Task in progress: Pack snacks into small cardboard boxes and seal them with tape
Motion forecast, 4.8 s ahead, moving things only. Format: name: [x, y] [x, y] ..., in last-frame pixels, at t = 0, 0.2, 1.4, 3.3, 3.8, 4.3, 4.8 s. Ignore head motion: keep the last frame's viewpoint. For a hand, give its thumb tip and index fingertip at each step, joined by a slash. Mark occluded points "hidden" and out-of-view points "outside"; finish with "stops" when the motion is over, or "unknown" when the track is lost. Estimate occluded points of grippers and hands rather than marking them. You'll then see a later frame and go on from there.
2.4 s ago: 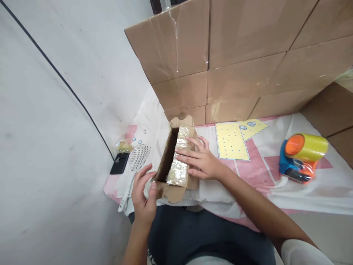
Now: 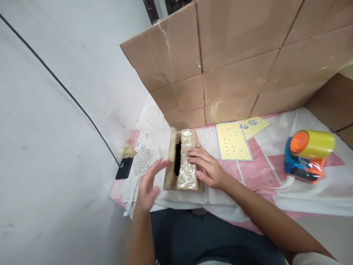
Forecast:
small cardboard box: [183, 160] [185, 160] [176, 153] [174, 171] stops
orange and blue tape dispenser with yellow roll: [307, 155] [307, 155] [294, 158] [270, 215] [261, 210] [254, 206] [257, 187]
strip of clear tape: hidden hidden hidden [238, 257] outside [191, 234] [166, 227]
left hand: [159, 187]/[158, 158] [193, 192]/[193, 173] [176, 175]/[167, 163] outside outside [191, 236]/[194, 228] [173, 239]/[175, 217]
right hand: [195, 174]/[188, 164] [195, 169]/[190, 162] [290, 145]/[290, 144] [340, 200]/[281, 193] unknown

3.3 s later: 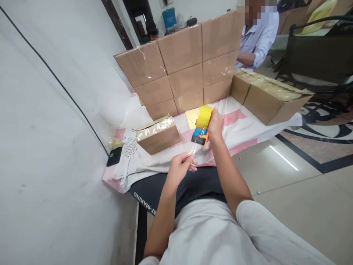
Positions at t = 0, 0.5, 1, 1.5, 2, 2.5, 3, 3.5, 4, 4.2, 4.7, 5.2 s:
orange and blue tape dispenser with yellow roll: [202, 125] [203, 131] [203, 136] [206, 130] [206, 127] stops
strip of clear tape: [194, 149] [198, 160] [172, 158] [156, 152] [167, 160] [138, 120] [145, 125] [147, 128] hidden hidden hidden hidden
left hand: [195, 155]/[195, 159] [198, 159]/[200, 165] [172, 156]/[174, 157] [161, 153]/[161, 149] [169, 163]/[171, 161] [172, 172]/[172, 168] [160, 166]/[163, 162] [158, 146]/[152, 135] [156, 149]/[152, 139] [155, 148]/[151, 140] [156, 147]/[151, 139] [156, 135]/[151, 127]

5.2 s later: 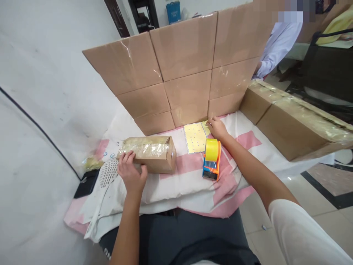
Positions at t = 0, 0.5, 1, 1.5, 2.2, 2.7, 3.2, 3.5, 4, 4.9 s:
small blue and white sticker: [207, 123] [204, 123] [204, 123] [206, 124] [197, 125] stops
left hand: [142, 164]/[135, 153] [199, 129]/[202, 125] [201, 126]/[203, 123] [198, 126]/[199, 125] [197, 124]/[196, 127] [198, 125]/[196, 127] stops
right hand: [208, 123]/[206, 125] [204, 122]/[204, 123] [204, 125]/[205, 123] [205, 127]/[205, 121] [201, 126]/[199, 125] [200, 124]/[200, 125] [200, 125]/[199, 128] [200, 126]/[199, 129] [201, 126]/[200, 130] [200, 124]/[202, 128]

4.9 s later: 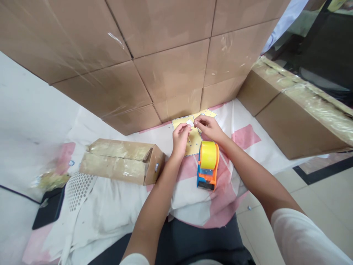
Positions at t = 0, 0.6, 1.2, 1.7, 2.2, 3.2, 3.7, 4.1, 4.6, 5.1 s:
small cardboard box: [124, 161] [124, 161] [124, 161] [124, 161] [124, 161] [128, 163] [129, 158] stops
small blue and white sticker: [190, 124] [189, 125] [187, 126] [193, 128] [169, 176] [157, 171] [157, 171] [156, 172] stops
left hand: [191, 125]/[190, 127] [188, 125]/[188, 128] [188, 124]/[188, 127] [194, 130]/[195, 132] [130, 208]/[148, 202] [105, 181]/[109, 171] [118, 170]/[121, 154] [119, 170]/[122, 155] [122, 169]/[125, 154] [121, 171]/[125, 156]
right hand: [193, 123]/[196, 126] [229, 105]/[226, 106] [237, 107]/[235, 113] [192, 132]/[194, 131] [169, 178]/[169, 175] [152, 173]/[161, 170] [156, 173]/[157, 168] [156, 176]/[154, 168] [155, 174]/[153, 164] [155, 180]/[151, 172]

